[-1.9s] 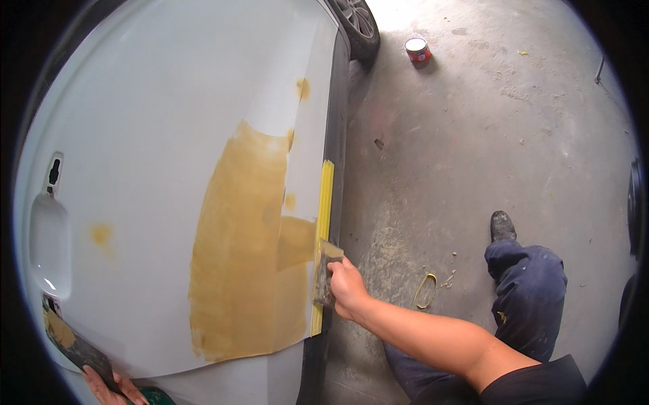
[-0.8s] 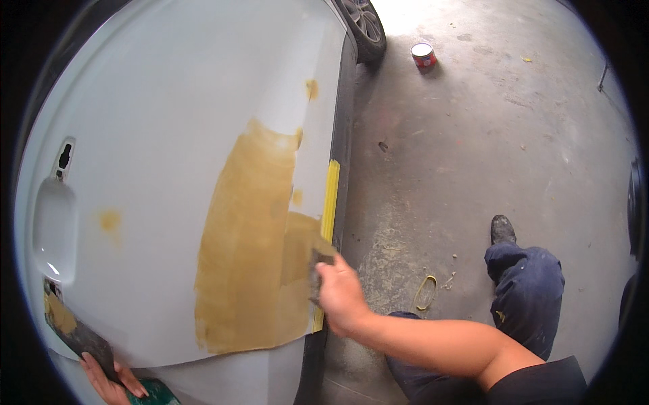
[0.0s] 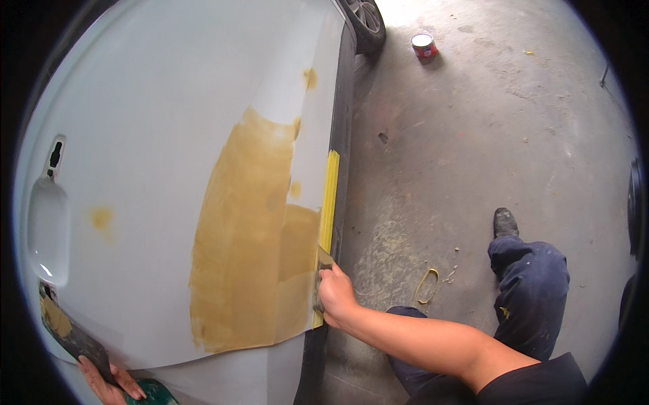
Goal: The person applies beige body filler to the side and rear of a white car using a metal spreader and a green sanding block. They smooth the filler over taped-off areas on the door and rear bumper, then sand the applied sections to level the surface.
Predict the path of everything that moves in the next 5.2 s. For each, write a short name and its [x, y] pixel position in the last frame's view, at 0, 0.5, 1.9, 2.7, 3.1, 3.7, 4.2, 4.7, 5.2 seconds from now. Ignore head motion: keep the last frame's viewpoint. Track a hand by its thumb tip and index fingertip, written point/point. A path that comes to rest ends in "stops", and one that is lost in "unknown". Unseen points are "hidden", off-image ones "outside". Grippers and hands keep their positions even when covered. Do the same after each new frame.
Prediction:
metal spreader: [322, 275] [268, 285] [269, 314] [323, 311] [310, 306] [338, 326] [326, 312] [321, 307] [257, 339]
metal plate loaded with beige filler: [71, 334] [72, 330] [70, 329] [68, 329] [67, 332] [69, 326] [65, 324] [64, 320] [69, 312]
left hand: [90, 366]/[78, 348] [92, 362]/[79, 344] [90, 361]/[77, 344] [84, 364]/[74, 344] [78, 369]/[73, 347] [77, 355]/[78, 338] [74, 358]/[73, 339] [87, 356]/[70, 336] [82, 344]/[79, 321]
right hand: [320, 274]/[312, 258] [276, 298]/[271, 268] [273, 328]/[268, 299] [324, 307]/[316, 293] [306, 316]/[310, 292] [340, 321]/[336, 313] [327, 310]/[320, 297] [318, 307]/[316, 292] [256, 341]/[256, 339]

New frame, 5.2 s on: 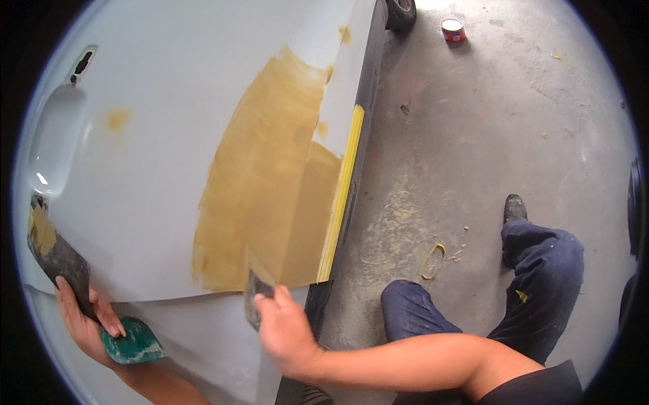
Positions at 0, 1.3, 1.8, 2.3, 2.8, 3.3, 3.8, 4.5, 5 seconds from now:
metal spreader: [258, 294] [355, 324] [355, 272] [336, 239] [338, 234] [327, 260] [321, 261] [373, 344] [433, 281]
metal plate loaded with beige filler: [57, 257] [312, 363] [311, 369] [317, 370] [317, 364] [320, 361] [329, 362] [385, 347] [386, 319]
green plastic spreader: [132, 342] [341, 396] [347, 404] [354, 402] [351, 399] [345, 401] [351, 397] [379, 389] hidden
left hand: [66, 294]/[66, 268] [302, 372]/[313, 362] [301, 379]/[309, 369] [321, 378]/[314, 360] [318, 372]/[315, 356] [320, 373]/[326, 361] [329, 374]/[336, 363] [376, 359]/[378, 355] [387, 332]/[385, 312]
right hand: [257, 295]/[257, 294] [377, 323]/[353, 320] [358, 263]/[350, 255] [340, 230]/[335, 224] [339, 225]/[332, 217] [343, 260]/[332, 252] [333, 257]/[322, 256] [386, 346]/[366, 344] [440, 275]/[433, 272]

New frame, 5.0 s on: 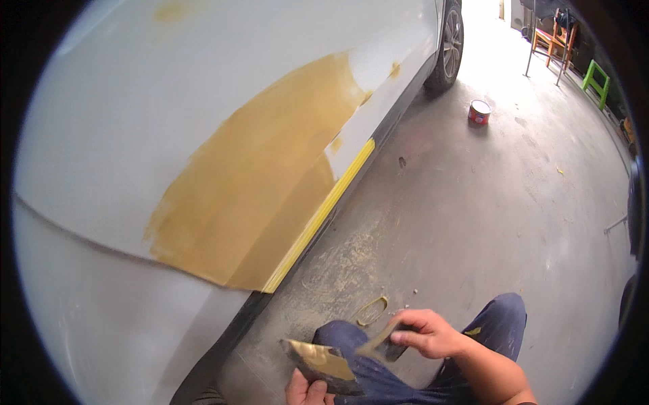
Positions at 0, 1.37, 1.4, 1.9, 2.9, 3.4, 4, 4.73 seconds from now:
metal spreader: [383, 342] [348, 155] [347, 154] [347, 164] [358, 162] [350, 148] [359, 149] [344, 156]
metal plate loaded with beige filler: [322, 367] [317, 305] [317, 307] [328, 304] [347, 305] stops
left hand: [321, 380]/[323, 358] [325, 326]/[334, 323] [324, 328]/[333, 324] [335, 326]/[338, 320] [359, 332]/[351, 331] stops
right hand: [394, 339]/[386, 333] [354, 181]/[336, 177] [352, 180]/[335, 176] [351, 190]/[331, 189] [367, 185]/[348, 179] [357, 175]/[338, 170] [368, 175]/[351, 170] [352, 181]/[331, 177]

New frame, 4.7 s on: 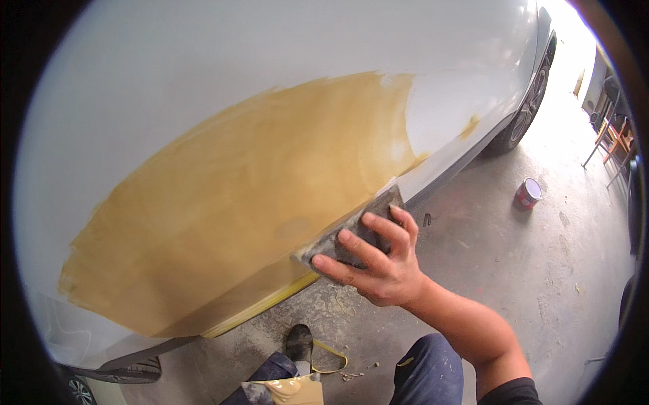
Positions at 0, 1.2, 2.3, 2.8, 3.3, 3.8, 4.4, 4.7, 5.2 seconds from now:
metal spreader: [351, 233] [489, 260] [414, 180] [407, 191] [437, 194] [414, 165] [423, 203] [476, 153] [460, 143]
metal plate loaded with beige filler: [286, 392] [284, 391] [271, 340] [280, 340] [298, 344] [296, 343] [295, 346] [335, 337] hidden
left hand: outside outside/[275, 392] [337, 397]/[326, 383] [341, 397]/[334, 385] [351, 400]/[342, 390] [348, 390]/[330, 359] [355, 397]/[347, 365] [370, 393]/[366, 362] [366, 393]/[355, 358]
right hand: [348, 267]/[319, 260] [502, 257]/[498, 236] [418, 215]/[393, 198] [404, 221]/[384, 213] [435, 224]/[417, 204] [421, 199]/[393, 181] [424, 230]/[408, 210] [477, 175]/[468, 157] [466, 169]/[450, 153]

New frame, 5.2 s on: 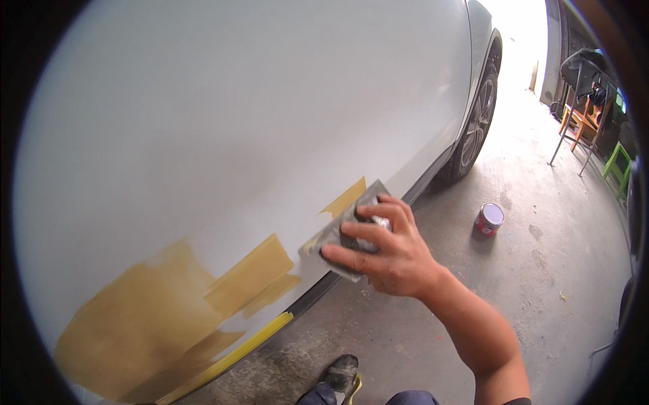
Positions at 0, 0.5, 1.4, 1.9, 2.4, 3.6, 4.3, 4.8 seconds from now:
metal spreader: [348, 231] [366, 239] [417, 388] [390, 363] [356, 209] [365, 246] [368, 246] [361, 220]
metal plate loaded with beige filler: hidden hidden outside outside [274, 399] hidden hidden hidden
right hand: [362, 257]/[327, 252] [374, 265]/[348, 253] outside/[403, 404] [394, 389]/[363, 394] [359, 244]/[326, 238] [364, 268]/[341, 264] [366, 266]/[347, 263] [344, 248]/[335, 245]

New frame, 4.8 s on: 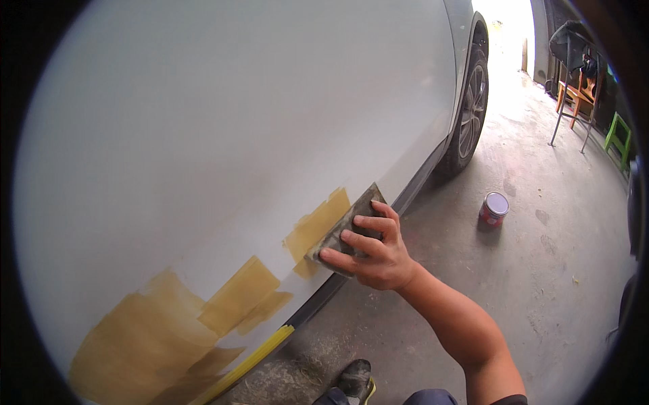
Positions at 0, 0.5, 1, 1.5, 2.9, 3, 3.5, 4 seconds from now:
metal spreader: [349, 230] [353, 250] [360, 221] [370, 241] [459, 296] [473, 349] outside outside
right hand: [335, 259]/[322, 259] [351, 271]/[332, 272] [360, 244]/[337, 243] [378, 255]/[350, 251] [481, 311]/[480, 268] [505, 359]/[488, 315] outside outside

